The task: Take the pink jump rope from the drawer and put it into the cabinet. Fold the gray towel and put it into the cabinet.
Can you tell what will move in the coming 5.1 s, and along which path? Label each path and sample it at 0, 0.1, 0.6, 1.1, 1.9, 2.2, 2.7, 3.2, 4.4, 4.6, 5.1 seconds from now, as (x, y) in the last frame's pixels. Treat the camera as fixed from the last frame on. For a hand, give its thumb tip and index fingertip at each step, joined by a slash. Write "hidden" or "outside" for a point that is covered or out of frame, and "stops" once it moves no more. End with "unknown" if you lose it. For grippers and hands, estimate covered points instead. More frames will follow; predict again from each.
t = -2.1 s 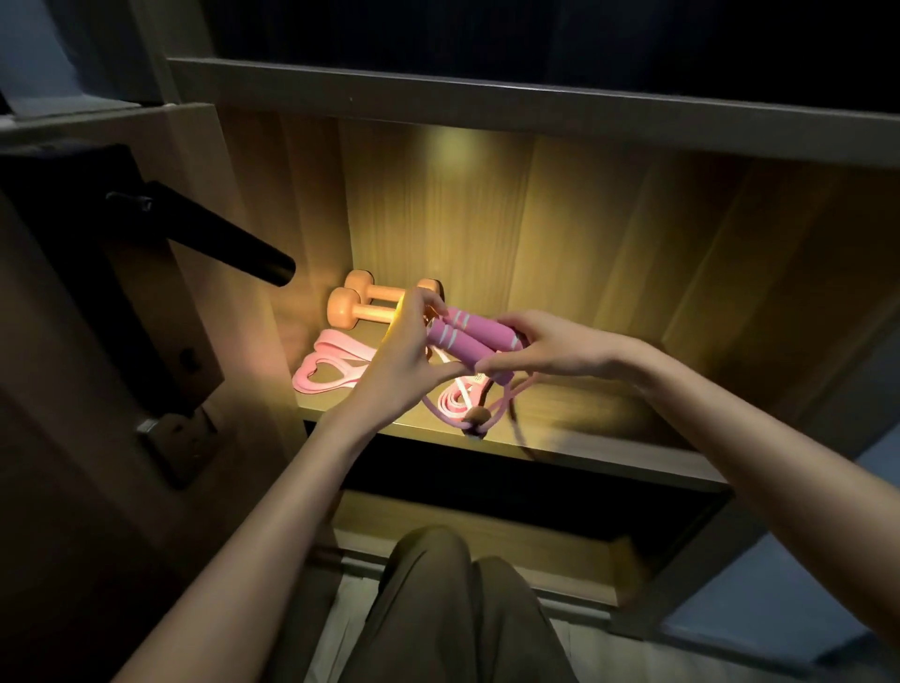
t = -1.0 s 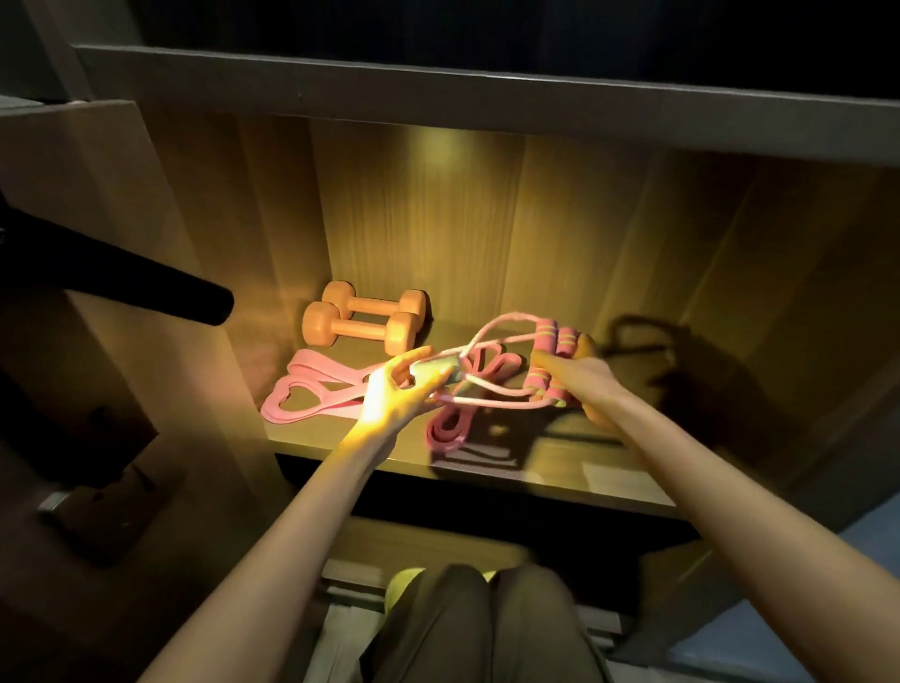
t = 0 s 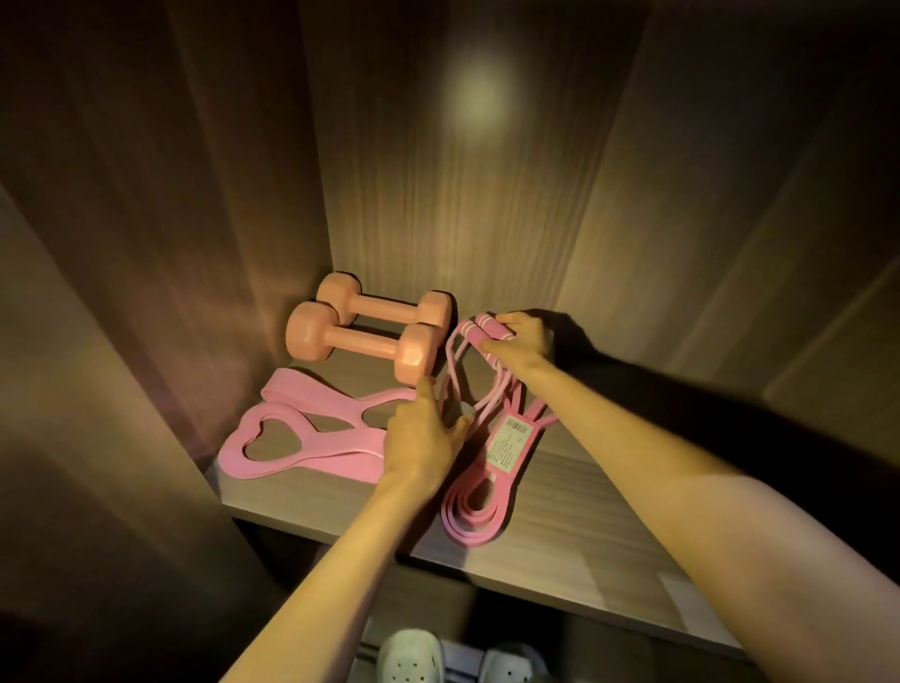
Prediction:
coiled pink resistance band with label: (503, 453) (503, 453) (503, 453) (495, 440) (489, 423) (489, 405) (489, 405) (489, 405) (489, 405) hidden hidden
left hand: (469, 412)/(440, 385) (473, 413)/(450, 402) (462, 409)/(442, 394) (458, 423)/(489, 397) (478, 458)/(486, 411) (510, 532)/(517, 451) outside/(710, 664) (832, 672)/(803, 567) unknown
right hand: (476, 335)/(494, 322) (465, 330)/(484, 322) (526, 348)/(526, 320) (501, 467)/(517, 391) (549, 456)/(544, 400) (617, 556)/(601, 460) outside outside unknown

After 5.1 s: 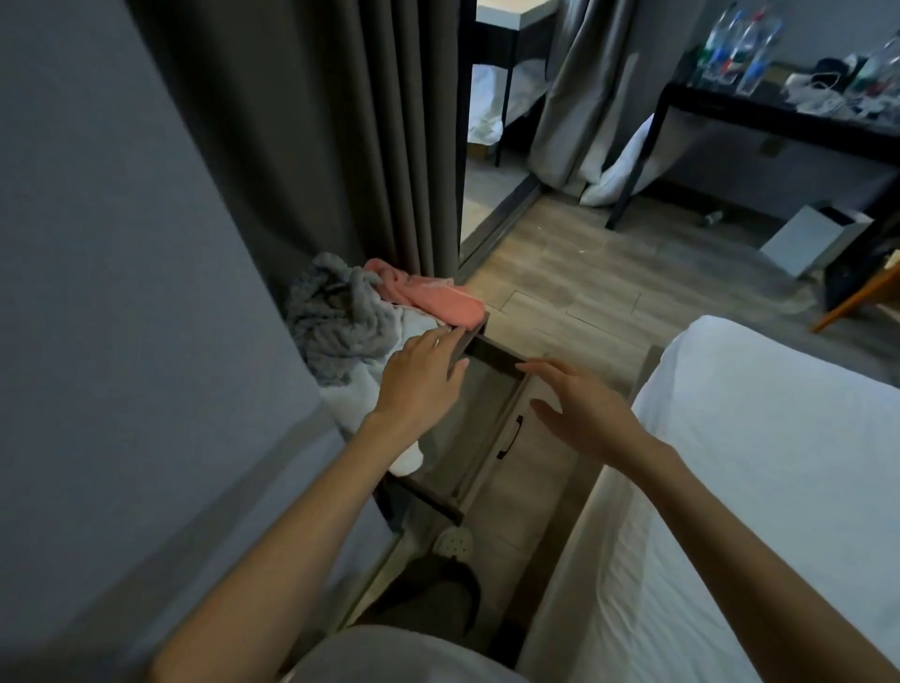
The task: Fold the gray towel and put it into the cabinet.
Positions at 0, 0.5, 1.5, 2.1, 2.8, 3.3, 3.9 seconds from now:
dark wooden drawer: (468, 430) (468, 430) (468, 430) (473, 415) (440, 397) (447, 382) (447, 382)
white towel: (368, 391) (368, 391) (368, 391) (418, 365) (412, 365) (408, 368) (399, 351)
second gray textured towel: (359, 293) (359, 293) (359, 293) (359, 293) (359, 293) (359, 293) (339, 292)
left hand: (463, 357)/(459, 325) (440, 276)/(433, 254) (439, 389)/(376, 388) (396, 418)/(368, 396) (400, 420)/(376, 393) (412, 388)/(373, 393) (379, 339)/(328, 330)
right hand: (531, 401)/(518, 362) (506, 289)/(487, 270) (504, 385)/(463, 374) (502, 418)/(464, 415) (460, 390)/(435, 374) (444, 376)/(431, 370) (382, 315)/(370, 311)

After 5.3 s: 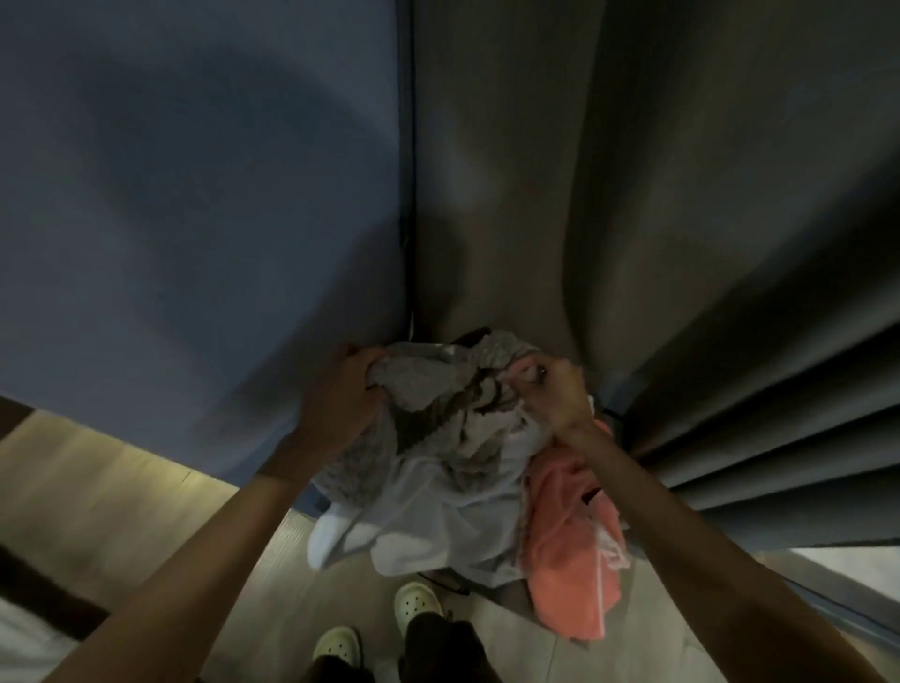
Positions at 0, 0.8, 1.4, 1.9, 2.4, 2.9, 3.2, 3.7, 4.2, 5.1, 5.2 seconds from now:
gray textured towel: (387, 408) (173, 449) outside outside outside outside outside outside outside outside outside
second gray textured towel: (488, 394) (325, 399) outside outside outside outside outside outside outside outside outside
left hand: (376, 386)/(383, 355) (68, 460)/(99, 356) outside outside outside outside outside outside outside outside outside
right hand: (505, 377)/(510, 374) (297, 281)/(289, 242) outside outside outside outside outside outside outside (22, 325)/(38, 292) outside/(22, 301)

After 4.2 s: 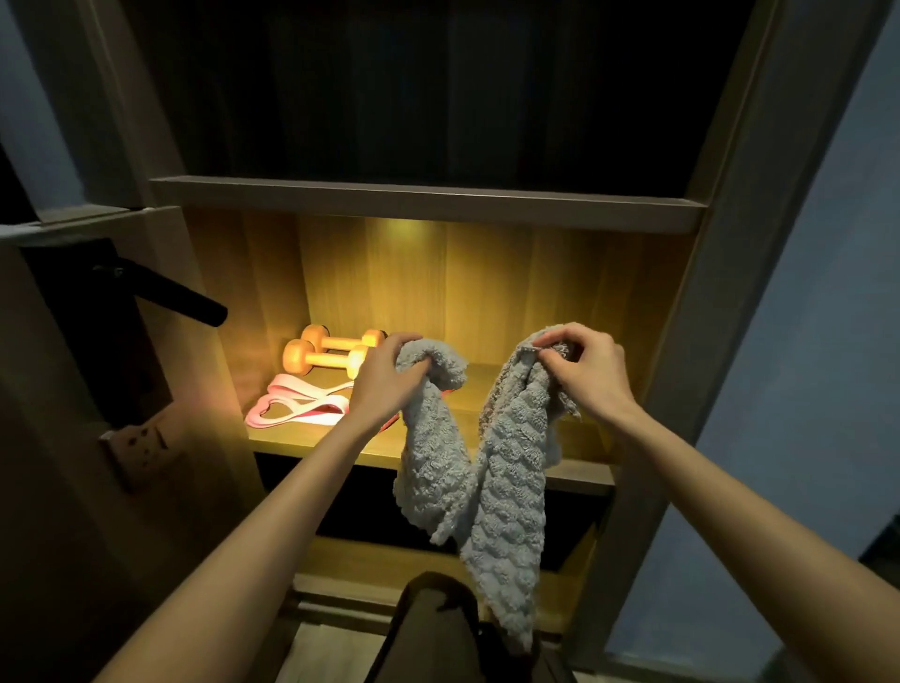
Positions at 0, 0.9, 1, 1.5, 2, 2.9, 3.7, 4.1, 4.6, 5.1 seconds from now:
gray textured towel: (430, 444) (449, 415) (449, 417) (430, 429) (445, 409) (467, 413) (418, 452) (373, 477) (417, 475) (429, 465)
second gray textured towel: (515, 472) (520, 414) (519, 412) (513, 400) stops
left hand: (429, 355)/(421, 334) (435, 371)/(429, 356) (435, 373)/(429, 360) (413, 376)/(414, 368) (430, 358)/(433, 361) (455, 385)/(428, 366) (388, 404)/(398, 399) (420, 377)/(427, 378) (413, 369)/(413, 373) (386, 379)/(388, 384)
right hand: (542, 349)/(532, 342) (526, 431)/(526, 399) (518, 436)/(524, 407) (526, 436)/(513, 419) (499, 360)/(500, 353) (465, 359)/(464, 352) (524, 378)/(506, 407) (421, 465)/(440, 420) (470, 442)/(471, 406) (516, 421)/(507, 395)

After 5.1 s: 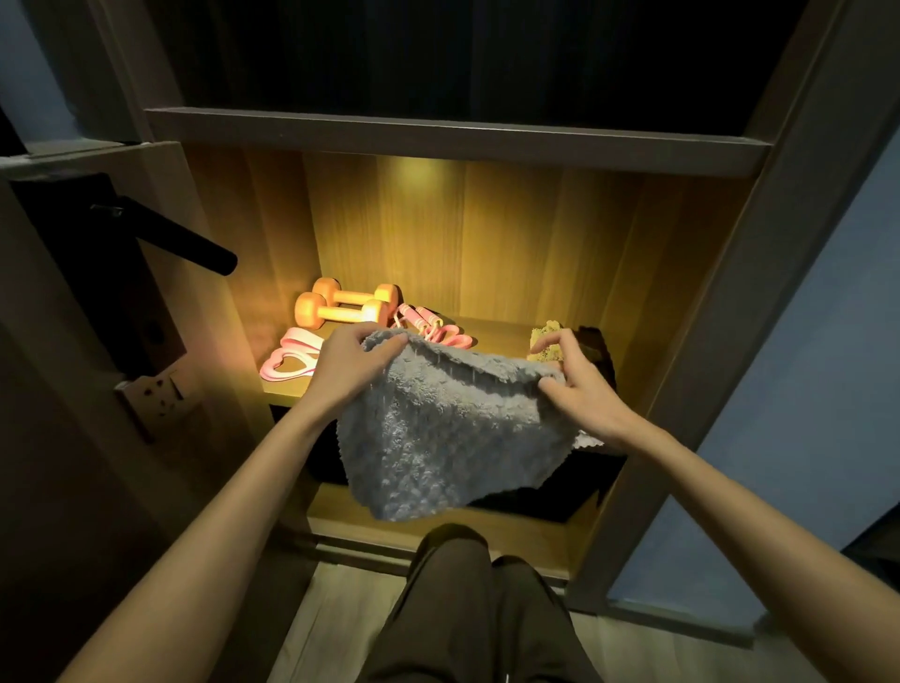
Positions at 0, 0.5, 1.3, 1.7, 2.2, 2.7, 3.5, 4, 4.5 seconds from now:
gray textured towel: (450, 423) (465, 398) (469, 383) (458, 333) (489, 378) (484, 388) (484, 394) stops
left hand: (406, 334)/(408, 339) (393, 325)/(385, 338) (391, 385)/(396, 383) (387, 321)/(390, 320) (415, 387)/(417, 385) (421, 368)/(415, 381) (417, 372)/(409, 370) (412, 376)/(398, 367) (468, 401)/(456, 381)
right hand: (541, 380)/(532, 353) (550, 324)/(555, 349) (555, 353)/(557, 369) (541, 291)/(528, 280) (576, 362)/(572, 378) (556, 351)/(565, 371) (548, 346)/(551, 367) (538, 349)/(551, 366) (537, 358)/(546, 353)

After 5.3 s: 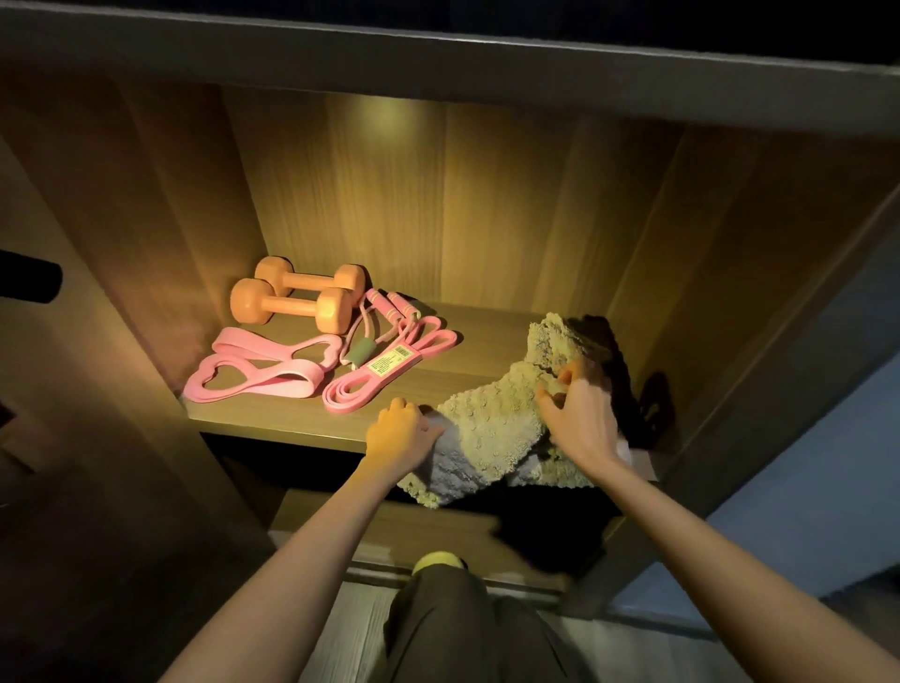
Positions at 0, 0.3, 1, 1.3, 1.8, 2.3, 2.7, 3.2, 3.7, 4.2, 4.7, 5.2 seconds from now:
gray textured towel: (481, 434) (487, 431) (468, 430) (431, 441) (417, 436) (430, 436) (439, 423) (444, 417) (436, 425) (445, 424) (445, 425) (469, 397)
left hand: (442, 420)/(416, 424) (454, 417)/(431, 400) (439, 410)/(416, 364) (404, 418)/(388, 371) (377, 405)/(367, 391) (398, 387)/(369, 401) (417, 399)/(412, 371) (410, 400)/(400, 370) (385, 428)/(394, 418) (436, 421)/(427, 399) (438, 420)/(424, 390) (449, 392)/(436, 368)
right hand: (541, 390)/(557, 386) (509, 442)/(532, 470) (507, 385)/(549, 355) (476, 419)/(469, 371) (465, 395)/(466, 379) (456, 401)/(467, 374) (464, 406)/(456, 375) (474, 400)/(471, 383) (478, 443)/(475, 428) (466, 439)/(474, 443) (460, 425)/(475, 413) (498, 395)/(488, 368)

